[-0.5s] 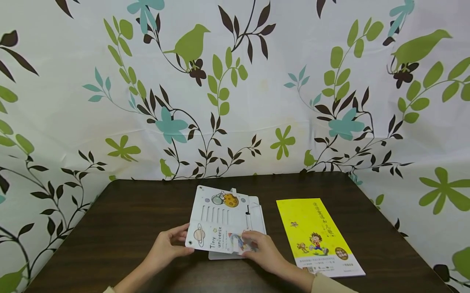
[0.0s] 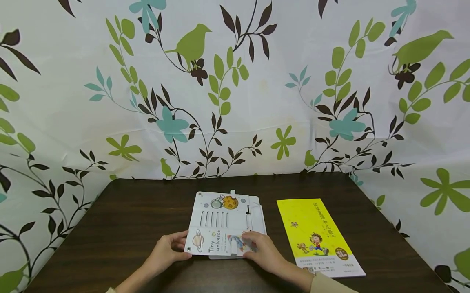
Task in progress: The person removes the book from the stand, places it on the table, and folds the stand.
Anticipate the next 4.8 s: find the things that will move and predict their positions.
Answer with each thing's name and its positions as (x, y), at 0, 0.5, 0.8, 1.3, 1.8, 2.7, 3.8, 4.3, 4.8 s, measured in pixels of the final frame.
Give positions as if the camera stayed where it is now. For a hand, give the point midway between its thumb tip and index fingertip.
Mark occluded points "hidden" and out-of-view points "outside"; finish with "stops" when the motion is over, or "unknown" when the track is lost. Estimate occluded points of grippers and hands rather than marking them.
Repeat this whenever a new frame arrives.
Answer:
right hand: (239, 251) (240, 251) (240, 249) (255, 232) (257, 239) (256, 240) (231, 251) stops

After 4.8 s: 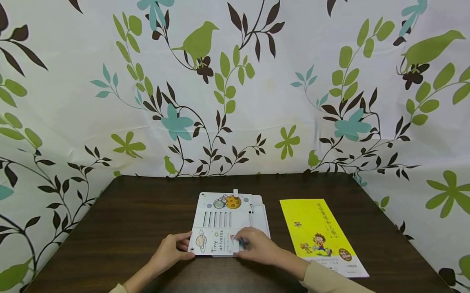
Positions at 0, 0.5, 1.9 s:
right hand: (232, 252) (235, 224) unknown

